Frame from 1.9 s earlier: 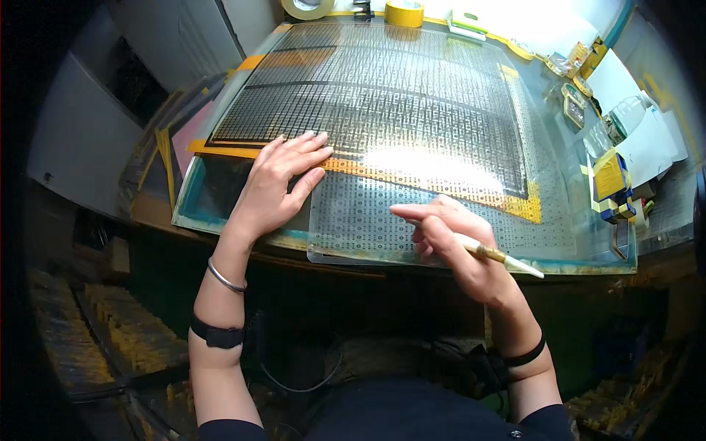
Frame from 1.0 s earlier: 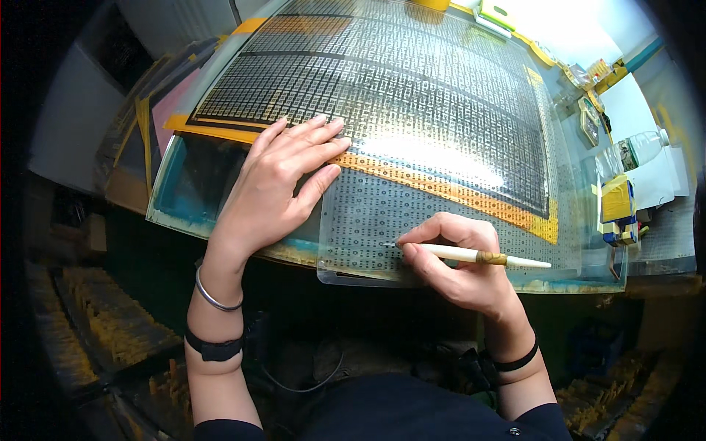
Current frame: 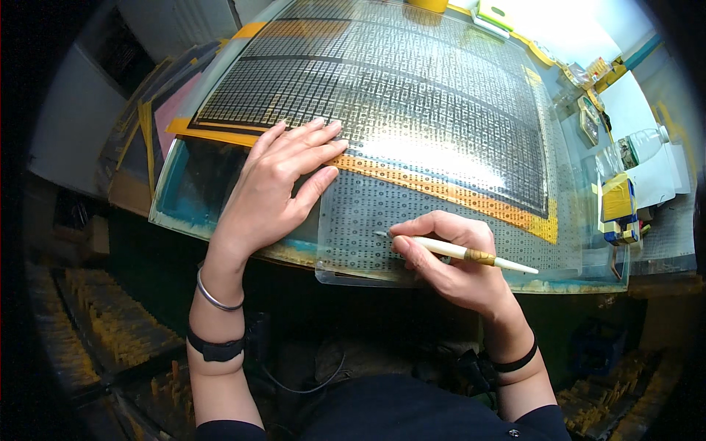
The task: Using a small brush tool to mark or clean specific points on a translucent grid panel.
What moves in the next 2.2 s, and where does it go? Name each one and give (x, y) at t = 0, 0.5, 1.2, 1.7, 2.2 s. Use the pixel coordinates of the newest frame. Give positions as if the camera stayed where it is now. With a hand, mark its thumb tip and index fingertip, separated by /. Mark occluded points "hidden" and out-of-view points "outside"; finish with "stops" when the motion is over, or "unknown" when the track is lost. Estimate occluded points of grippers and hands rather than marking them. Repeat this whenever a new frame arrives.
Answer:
white pen-like tool with gold band: (459, 252) (460, 249) (459, 253) (455, 252) (422, 250)
right hand: (397, 245)/(397, 237) (395, 243)/(395, 239) (395, 246)/(395, 238) (394, 244)/(392, 238) (395, 220)/(409, 179)

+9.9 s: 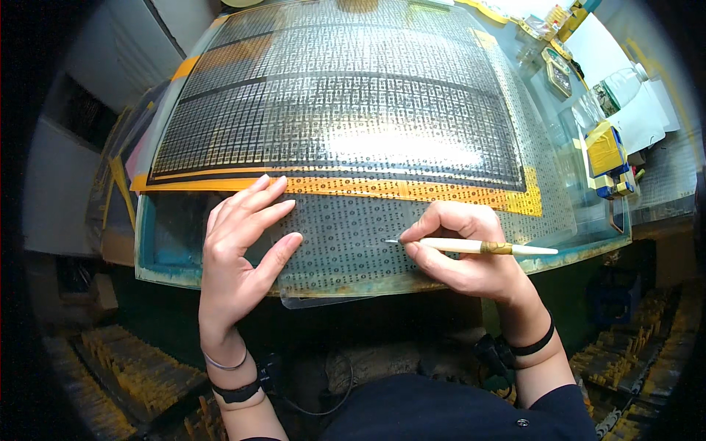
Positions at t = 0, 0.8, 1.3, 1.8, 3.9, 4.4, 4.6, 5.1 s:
white pen-like tool with gold band: (474, 247) (472, 245) (462, 271) (459, 250) (460, 243) (449, 256) (453, 273) (463, 269)
right hand: (411, 243)/(410, 234) (405, 244)/(405, 235) (399, 282)/(396, 271) (399, 247)/(394, 229) (405, 234)/(401, 218) (394, 260)/(389, 245) (398, 283)/(389, 271) (400, 289)/(398, 280)

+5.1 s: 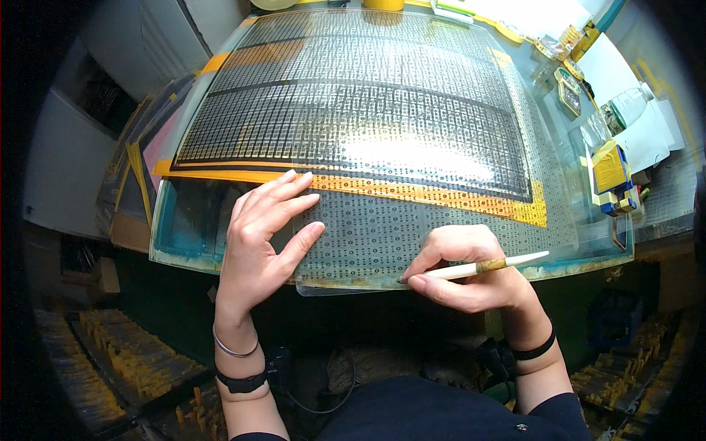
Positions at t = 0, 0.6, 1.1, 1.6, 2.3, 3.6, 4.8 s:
white pen-like tool with gold band: (472, 268) (474, 290) (471, 295) (462, 300) (455, 282) (558, 252) (529, 241)
left hand: (317, 230)/(312, 197) (313, 228)/(311, 196) (311, 227)/(311, 195) (307, 226)/(306, 197) (302, 226)/(304, 195) (306, 232)/(298, 192) (305, 223)/(297, 191)
right hand: (414, 283)/(413, 275) (416, 304)/(411, 305) (417, 300)/(428, 304) (412, 305)/(419, 305) (409, 279)/(409, 275) (541, 237)/(495, 215) (478, 234)/(478, 230)

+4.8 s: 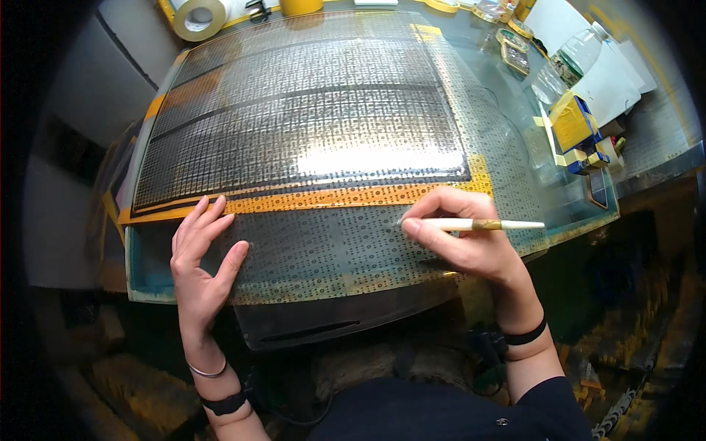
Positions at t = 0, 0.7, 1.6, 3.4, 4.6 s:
white pen-like tool with gold band: (471, 224) (454, 227) (458, 252) (461, 232) (460, 230)
right hand: (407, 227)/(409, 222) (401, 228)/(401, 215) (403, 269)/(402, 255) (405, 233)/(400, 222) (403, 232)/(400, 223)

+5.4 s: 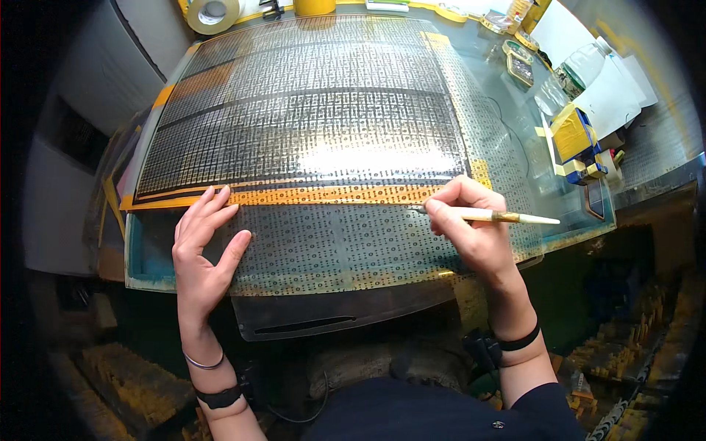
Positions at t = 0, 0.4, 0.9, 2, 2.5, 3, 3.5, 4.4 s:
white pen-like tool with gold band: (487, 215) (496, 209) (474, 217) (423, 250) (433, 252) (479, 238) (438, 239) (427, 234)
translucent film sheet with printed pattern: (370, 159) (370, 159) (367, 155) (357, 155) (356, 159) (381, 159) (385, 164) (385, 164)
left hand: (241, 236)/(235, 206) (240, 236)/(233, 207) (244, 229)/(237, 203) (246, 238)/(240, 218) (243, 235)/(237, 220) (265, 256)/(259, 220) (288, 260)/(291, 222) (289, 259)/(290, 224)
right hand: (428, 203)/(430, 207) (439, 192)/(436, 191) (436, 176)/(432, 160) (363, 249)/(361, 240) (372, 266)/(372, 265) (431, 244)/(423, 239) (368, 242)/(364, 238) (362, 240)/(364, 236)

